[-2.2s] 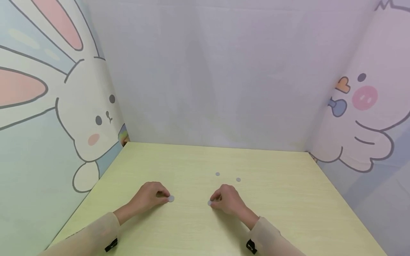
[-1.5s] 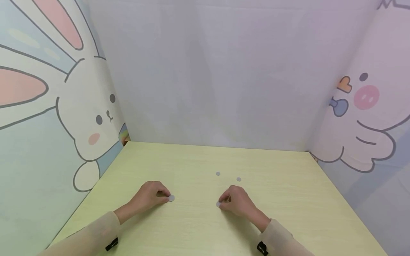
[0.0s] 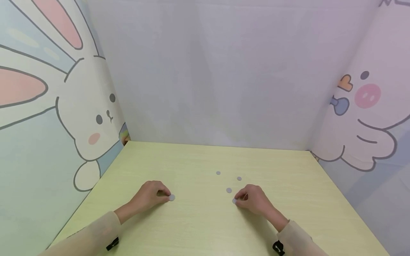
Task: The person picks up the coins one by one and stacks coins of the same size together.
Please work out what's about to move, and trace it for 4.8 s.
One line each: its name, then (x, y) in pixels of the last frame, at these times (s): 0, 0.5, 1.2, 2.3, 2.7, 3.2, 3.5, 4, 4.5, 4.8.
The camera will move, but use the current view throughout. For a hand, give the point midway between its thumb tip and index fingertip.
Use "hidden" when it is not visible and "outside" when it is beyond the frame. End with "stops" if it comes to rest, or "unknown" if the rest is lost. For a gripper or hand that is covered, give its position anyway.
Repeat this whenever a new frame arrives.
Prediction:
left hand: (169, 200) (169, 200) (169, 200) (172, 192) (184, 184) (204, 181) (213, 182) (223, 185) (228, 189) (229, 191)

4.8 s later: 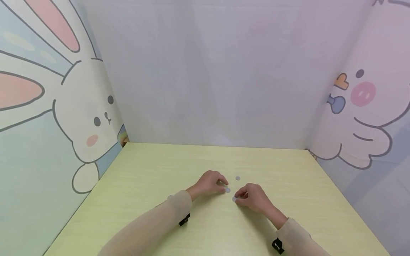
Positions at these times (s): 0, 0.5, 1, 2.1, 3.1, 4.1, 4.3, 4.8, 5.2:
medium silver coin: (227, 190) (228, 190) (228, 190) (228, 190) (228, 191) (227, 192) (227, 192) (228, 196) (231, 198)
left hand: (227, 190) (228, 192) (228, 193) (229, 194) (228, 194) (229, 195) (228, 195) (229, 199) (232, 202)

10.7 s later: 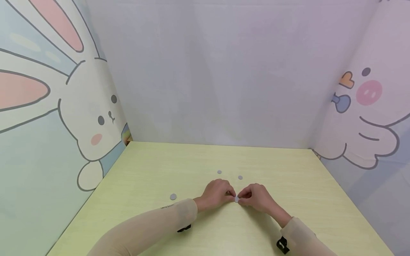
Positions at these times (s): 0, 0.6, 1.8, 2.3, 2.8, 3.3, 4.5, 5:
small silver coin: (219, 172) (219, 172) (219, 172) (219, 172) (219, 172) (219, 172) (212, 184) (209, 190)
left hand: (236, 201) (235, 200) (219, 172) (219, 173) (220, 174) (219, 175) (212, 186) (209, 192)

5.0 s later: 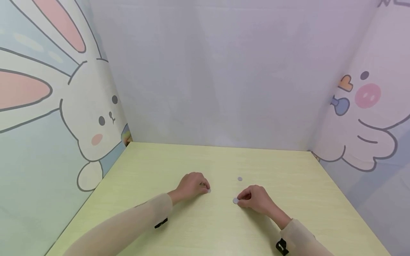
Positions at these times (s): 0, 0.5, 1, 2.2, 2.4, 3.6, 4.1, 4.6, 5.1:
small silver coin: (209, 191) (206, 195) (206, 199) stops
left hand: (209, 193) (205, 198) (206, 202) stops
right hand: (239, 206) (239, 205) (239, 205) (238, 205) (239, 205) (240, 193) (244, 183) (242, 180) (241, 180)

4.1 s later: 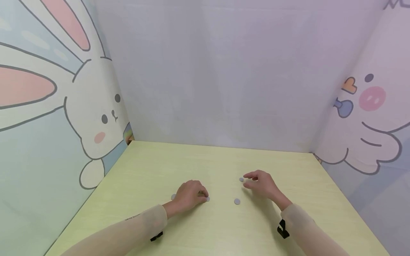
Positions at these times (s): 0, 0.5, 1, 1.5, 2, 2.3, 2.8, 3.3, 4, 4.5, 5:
small silver coin: (242, 179) (242, 179) (241, 179) (241, 179) (241, 179) (241, 179) (241, 179) (240, 179) (237, 183) (227, 187) (217, 192)
right hand: (246, 184) (244, 181) (243, 181) (243, 181) (243, 181) (243, 181) (242, 182) (242, 182) (238, 185) (228, 190) (218, 196)

